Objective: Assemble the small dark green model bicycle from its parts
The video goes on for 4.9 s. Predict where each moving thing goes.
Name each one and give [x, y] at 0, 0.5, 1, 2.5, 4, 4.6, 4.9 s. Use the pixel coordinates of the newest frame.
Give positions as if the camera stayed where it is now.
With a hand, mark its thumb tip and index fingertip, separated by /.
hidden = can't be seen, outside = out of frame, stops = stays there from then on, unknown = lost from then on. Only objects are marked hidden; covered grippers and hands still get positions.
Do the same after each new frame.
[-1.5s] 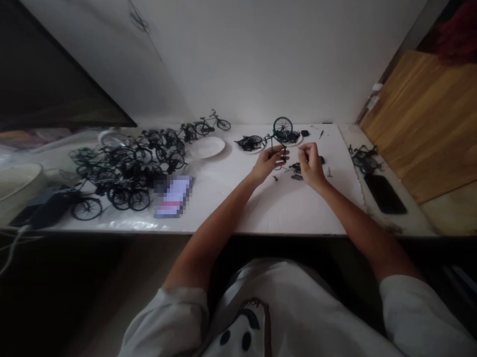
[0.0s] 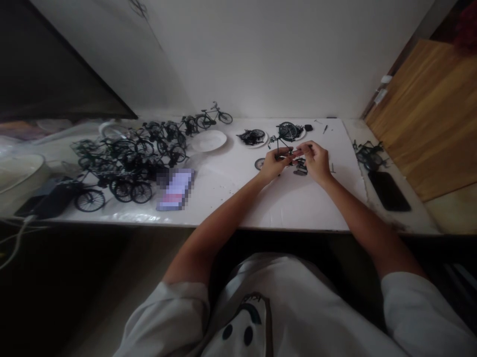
partly assembled dark green model bicycle: [282, 146] [284, 143] [282, 141] [284, 138] [280, 139] [265, 135] [267, 136]
left hand: [296, 156]/[293, 150] [295, 156]/[292, 149] [293, 154]/[290, 146] [287, 151]/[288, 144] [283, 150]/[285, 143] [273, 145]/[273, 139] [274, 146]/[273, 141]
right hand: [301, 144]/[298, 149] [300, 142]/[302, 158] [299, 144]/[300, 158] [299, 145]/[302, 161] [295, 147]/[302, 156] [298, 147]/[305, 155] [296, 151]/[302, 157]

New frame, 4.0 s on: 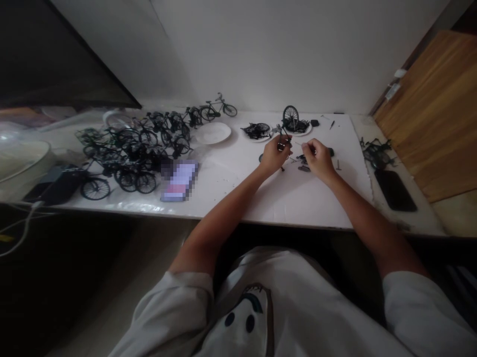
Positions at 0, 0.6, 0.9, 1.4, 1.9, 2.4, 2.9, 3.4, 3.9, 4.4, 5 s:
partly assembled dark green model bicycle: [285, 134] [271, 130] [272, 130] [276, 130] [285, 135] [285, 136] [285, 137] [285, 137] [276, 131] stops
thin silver metal rod tool: [299, 145] [299, 147] [299, 149] [293, 156] [298, 148] [298, 149] [297, 148] [296, 148] [292, 150] [291, 163] hidden
left hand: [288, 145]/[291, 138] [278, 140]/[278, 134] [279, 141]/[278, 135] [281, 142]/[281, 136] [292, 147]/[292, 141] [290, 148]/[292, 142] [290, 149]/[291, 142] [289, 149]/[291, 143] [284, 142]/[283, 136] [280, 140]/[279, 134] [283, 142]/[283, 136]
right hand: [301, 142]/[307, 152] [304, 142]/[310, 151] [301, 146]/[307, 153] [293, 156]/[295, 157] [302, 143]/[302, 144] [300, 145]/[301, 146] [299, 147]/[298, 146] [301, 150]/[295, 147] [295, 152]/[293, 150] [288, 165]/[287, 165] [287, 166]/[281, 167]

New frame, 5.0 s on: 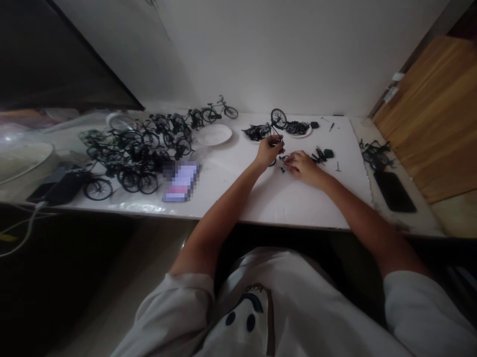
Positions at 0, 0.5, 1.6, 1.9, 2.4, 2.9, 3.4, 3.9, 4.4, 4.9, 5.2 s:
partly assembled dark green model bicycle: [275, 133] [274, 132] [277, 133] [280, 136] [279, 135] [279, 135] [285, 138] [290, 141] stops
thin black chain loop: [285, 159] [286, 159] [297, 150] [289, 173] [288, 173] [287, 166] [304, 146] [303, 147] [305, 146] [302, 149] [299, 150]
left hand: [283, 144]/[283, 138] [283, 143]/[282, 137] [284, 144]/[285, 138] [288, 147]/[288, 141] [287, 146]/[287, 140] [286, 146]/[287, 141] [294, 149]/[293, 143] [300, 155]/[299, 149] stops
right hand: [287, 167]/[281, 168] [288, 164]/[283, 165] [296, 154]/[296, 154] [296, 155]/[296, 154] [287, 180]/[288, 177] [287, 167]/[286, 172] [311, 139]/[310, 143] [309, 141]/[308, 146] [312, 140]/[310, 144] [306, 142]/[305, 148] [301, 142]/[302, 150]

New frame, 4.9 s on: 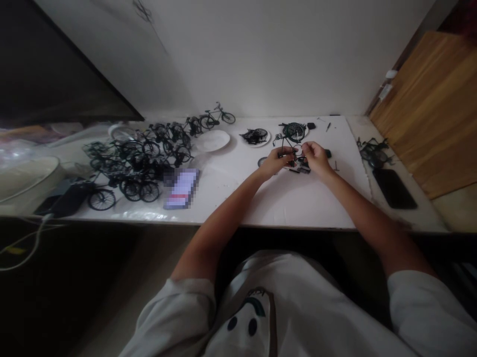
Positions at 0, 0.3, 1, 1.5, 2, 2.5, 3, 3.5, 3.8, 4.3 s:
partly assembled dark green model bicycle: [287, 144] [287, 144] [283, 142] [278, 140] [274, 137] [280, 138] [281, 138] [281, 139] stops
thin silver metal rod tool: hidden hidden hidden [287, 168] [291, 157] [294, 146] [293, 147] [294, 147] [293, 148] [294, 151]
left hand: [297, 156]/[297, 152] [299, 158]/[296, 153] [293, 154]/[291, 149] [288, 150]/[286, 144] [284, 147]/[282, 141] [286, 149]/[285, 143] [287, 150]/[285, 143] [287, 150]/[285, 145] stops
right hand: [302, 143]/[302, 149] [297, 144]/[299, 152] [296, 150]/[299, 149] [288, 173]/[290, 170] [295, 158]/[295, 158] [299, 147]/[297, 145] [298, 148]/[296, 146] [298, 148]/[294, 147] [297, 149]/[294, 147] [296, 149]/[297, 157]

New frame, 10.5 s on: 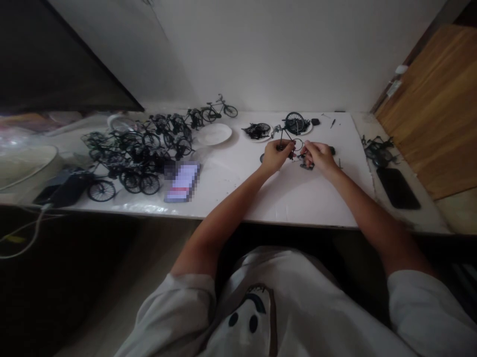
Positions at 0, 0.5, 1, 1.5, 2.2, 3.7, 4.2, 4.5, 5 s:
partly assembled dark green model bicycle: [287, 138] [274, 131] [274, 133] [274, 133] [277, 134] [290, 142] stops
thin black chain loop: [298, 145] [283, 135] [283, 139] [283, 138] [285, 140] hidden hidden hidden hidden
small black bicycle part: hidden hidden hidden [311, 154] [310, 152] [299, 147] stops
left hand: [295, 142]/[295, 146] [280, 131]/[281, 136] [280, 135]/[281, 137] [278, 136]/[282, 137] [283, 137]/[284, 139] [299, 147]/[296, 152] stops
right hand: [302, 136]/[303, 153] [292, 163]/[293, 164] [297, 159]/[297, 159] [312, 157]/[304, 154] [305, 154]/[304, 154] [300, 147]/[299, 146] [298, 149]/[305, 144] [300, 144]/[303, 146] [300, 144]/[302, 146]

